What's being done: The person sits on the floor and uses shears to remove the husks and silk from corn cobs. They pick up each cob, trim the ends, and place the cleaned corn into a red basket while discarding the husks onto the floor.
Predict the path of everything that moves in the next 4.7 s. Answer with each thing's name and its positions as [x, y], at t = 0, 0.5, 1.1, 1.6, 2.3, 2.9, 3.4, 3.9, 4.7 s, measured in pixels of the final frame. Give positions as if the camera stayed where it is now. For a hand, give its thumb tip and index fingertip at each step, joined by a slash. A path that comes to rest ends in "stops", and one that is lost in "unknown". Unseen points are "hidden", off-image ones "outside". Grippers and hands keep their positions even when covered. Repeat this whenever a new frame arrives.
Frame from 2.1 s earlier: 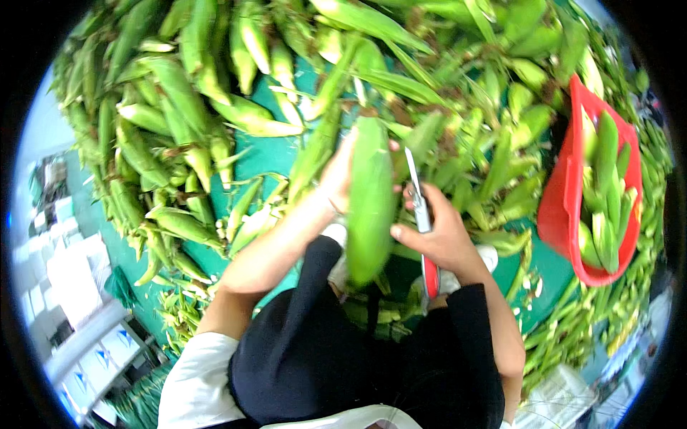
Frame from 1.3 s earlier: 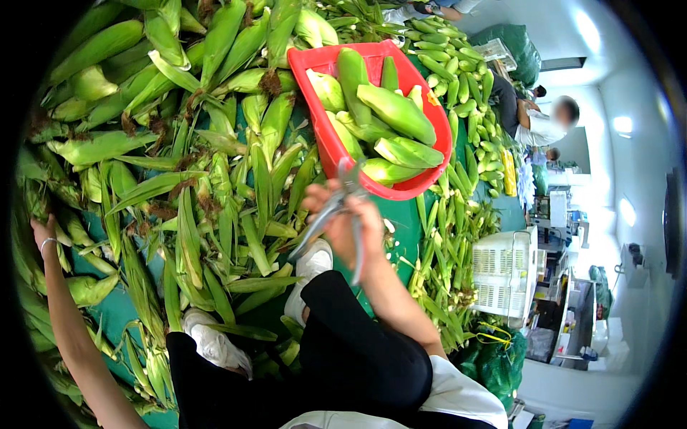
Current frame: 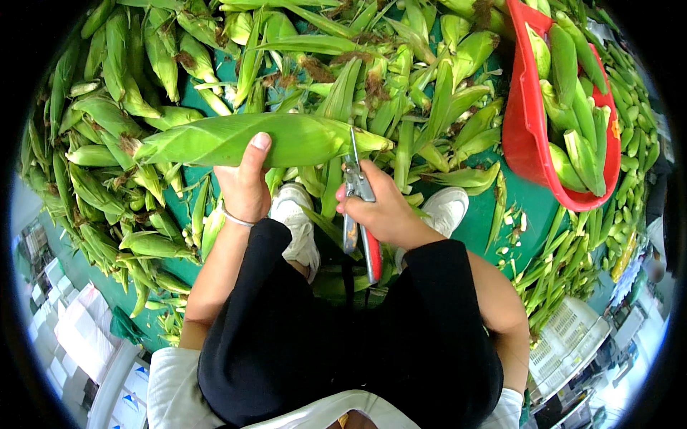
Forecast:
red-handled metal shears: [360, 191] [380, 187] [385, 184] [446, 161] [366, 168] [367, 204] [367, 172] [355, 178] [533, 200]
green corn cob: [258, 140] [282, 129] [295, 117] [285, 129] [307, 149] [263, 131] [293, 126] [297, 160] [527, 149]
left hand: [260, 138]/[248, 121] [226, 136]/[264, 110] [241, 98]/[275, 88] [226, 113]/[267, 82] [277, 101]/[298, 110] [205, 109]/[240, 97] [219, 122]/[249, 110] [313, 147]/[312, 135] [178, 119]/[162, 128]
right hand: [344, 202]/[343, 178] [400, 206]/[336, 175] [376, 206]/[366, 169] [459, 176]/[416, 127] [345, 191]/[350, 157] [358, 213]/[362, 183] [351, 185]/[356, 153] [354, 187]/[352, 142] [543, 151]/[531, 134]

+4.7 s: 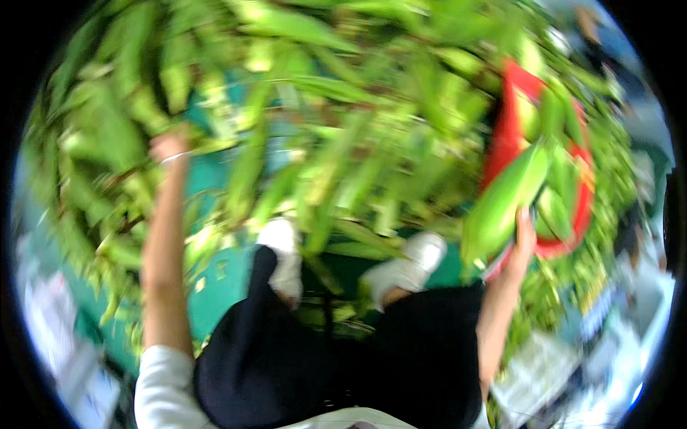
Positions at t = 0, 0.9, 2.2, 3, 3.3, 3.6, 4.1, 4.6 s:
red-handled metal shears: [509, 249] [363, 216] [396, 194] [367, 219] [525, 247] [531, 239] [410, 227] [368, 239]
green corn cob: [507, 202] [557, 167] stops
green corn cob: hidden [264, 162] [281, 189] [326, 205] [509, 198] [579, 198] stops
green corn cob: hidden hidden hidden hidden hidden hidden [226, 131] [247, 123]
left hand: [180, 130]/[162, 136] [263, 175]/[247, 138] [290, 175]/[300, 159] [276, 109]/[297, 106] [162, 23]/[168, 20] [166, 13]/[173, 14] [205, 144]/[225, 154] [265, 138]/[257, 148]
right hand: [522, 209]/[512, 192] [351, 218]/[346, 199] [376, 213]/[383, 186] [346, 238]/[360, 200] [537, 224]/[525, 204] [542, 240]/[542, 222] [388, 228]/[396, 205] [348, 248]/[359, 231]

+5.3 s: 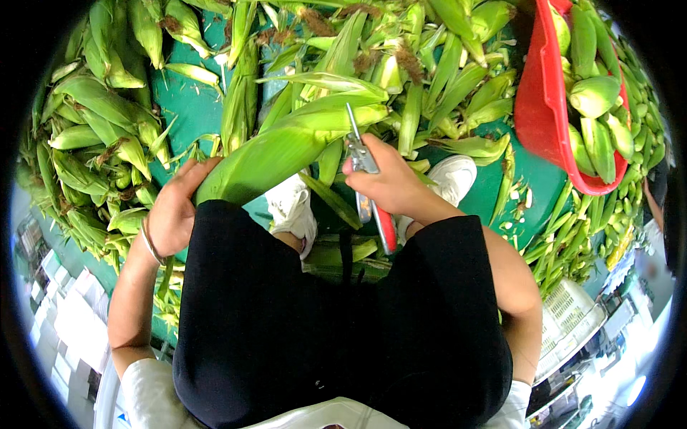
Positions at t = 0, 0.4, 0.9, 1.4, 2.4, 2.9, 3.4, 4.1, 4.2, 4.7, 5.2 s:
red-handled metal shears: [363, 166] [405, 137] [374, 148] [367, 135] [389, 126] [354, 154] [378, 138] [545, 151] [475, 148] [393, 167] [371, 145]
green corn cob: [281, 150] [261, 173] [274, 112] [248, 90] [285, 122] [303, 123] [332, 129] [597, 89] stops
green corn cob: [101, 101] [101, 101] [101, 101] [101, 101] [101, 101] [101, 101] [101, 101] [101, 101] [101, 101] [111, 102] [264, 106]
left hand: [225, 206]/[223, 162] [198, 226]/[198, 157] [230, 103]/[268, 80] [218, 94]/[223, 78] [272, 80]/[302, 90] [277, 60]/[319, 66] [266, 61]/[302, 61] [140, 105]/[131, 105] [122, 108]/[111, 117] [127, 117]/[117, 119] [216, 144]/[217, 97]
right hand: [349, 173]/[347, 152] [378, 143]/[374, 119] [356, 169]/[350, 131] [350, 146]/[349, 117] [370, 147]/[375, 110] [354, 164]/[360, 120] [353, 163]/[365, 118] [539, 148]/[538, 124] [482, 144]/[466, 131] [385, 191]/[372, 154] [355, 164]/[355, 134]

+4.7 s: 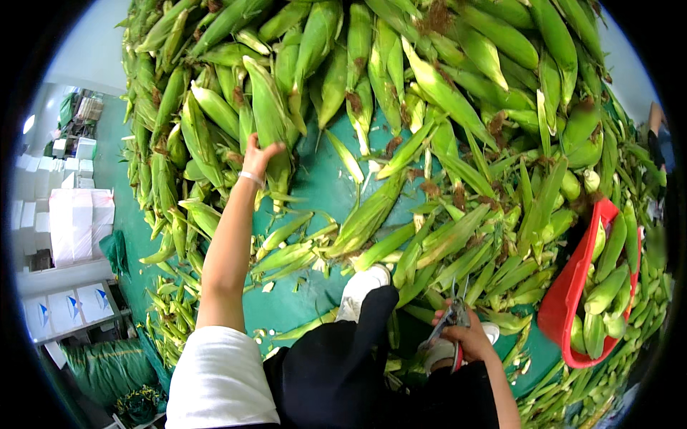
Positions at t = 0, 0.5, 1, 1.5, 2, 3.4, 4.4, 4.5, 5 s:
red-handled metal shears: [453, 316] [450, 298] [480, 311] [454, 297] [473, 300] [460, 292] [557, 316] [621, 328] [495, 228]
green corn cob: [269, 118] [412, 244] [410, 249] [440, 250] [420, 254] [420, 259] [551, 262] [624, 288] [610, 308]
left hand: [274, 145]/[258, 133] [350, 238]/[379, 210] [360, 234]/[397, 215] [394, 220]/[392, 196] [408, 216]/[415, 208] [435, 272]/[429, 253] [404, 172]/[402, 156] [370, 162]/[359, 145] [457, 308]/[481, 286]
right hand: [442, 330]/[442, 301] [437, 307]/[442, 285] [475, 309]/[475, 288] [441, 308]/[454, 287] [466, 305]/[458, 286] [451, 301]/[464, 284] [534, 316]/[568, 297] [601, 327]/[622, 326] [492, 248]/[508, 224]

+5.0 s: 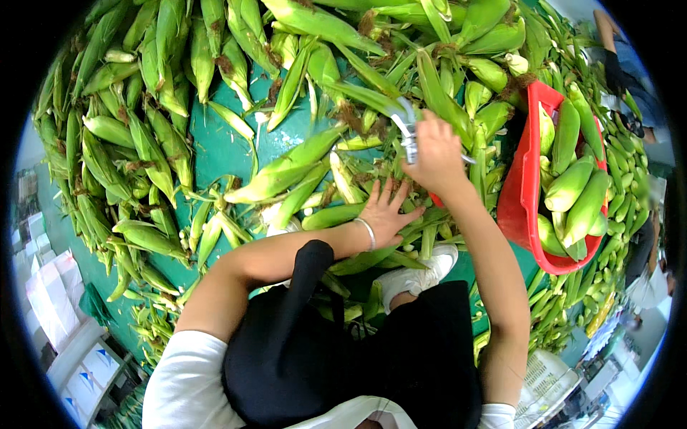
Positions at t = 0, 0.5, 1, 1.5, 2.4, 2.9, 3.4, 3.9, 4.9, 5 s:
red-handled metal shears: [412, 139] [445, 203] [354, 233] [349, 241] [365, 227] [380, 228] [369, 218] [365, 207] [384, 204] [364, 225]
green corn cob: [288, 168] [292, 146] [237, 142] [266, 205] [293, 175] [281, 183] [301, 208] [317, 230] [309, 225] [319, 213]
left hand: [400, 237]/[419, 207] [296, 155]/[287, 124] [160, 167]/[177, 139] [180, 238]/[221, 171] [232, 169]/[248, 157] [216, 145]/[260, 138] [323, 199]/[318, 183] [313, 176]/[346, 186] [300, 161]/[338, 179] [288, 144]/[330, 151]
right hand: [415, 162]/[426, 132] [445, 219]/[455, 189] [347, 251]/[336, 221] [337, 246]/[335, 229] [352, 230]/[365, 205] [366, 238]/[370, 212] [361, 232]/[366, 201] [349, 221]/[356, 192] [353, 219]/[369, 194] [342, 241]/[354, 206]

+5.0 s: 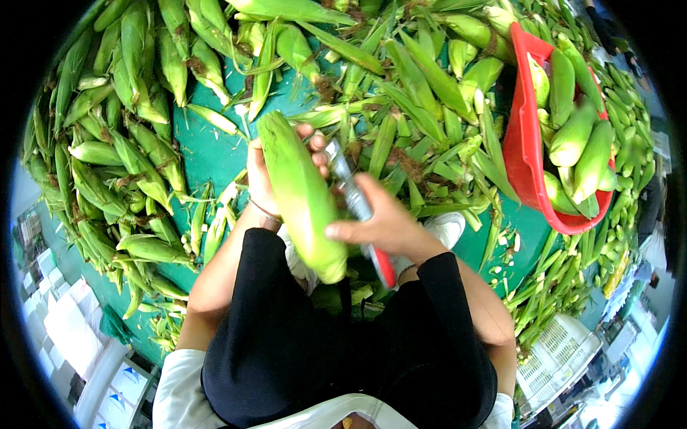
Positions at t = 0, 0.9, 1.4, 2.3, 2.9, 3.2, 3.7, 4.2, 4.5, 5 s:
red-handled metal shears: [354, 202] [570, 175] [375, 202] [359, 191] [363, 198] [368, 194] [378, 181] [380, 178] [372, 153] [399, 234]
green corn cob: [302, 196] [567, 97] [568, 135] stops
green corn cob: [297, 53] [286, 56] [278, 181] [266, 179] [273, 151] [278, 163] [249, 161] [274, 184] [310, 217] [344, 222]
left hand: [262, 131]/[307, 130] [277, 72]/[287, 88] [225, 228]/[240, 245] [174, 180]/[223, 149] [210, 160]/[228, 148] [214, 175]/[226, 158] [211, 116]/[255, 114] [288, 161]/[300, 147] [318, 167]/[329, 170] [229, 94]/[203, 72]
right hand: [332, 223]/[343, 184] [544, 162]/[561, 154] [359, 215]/[365, 195] [339, 211]/[346, 179] [349, 206]/[356, 178] [353, 189]/[359, 168] [368, 195]/[373, 149] [362, 197]/[365, 163] [352, 170]/[365, 140] [372, 222]/[352, 209]

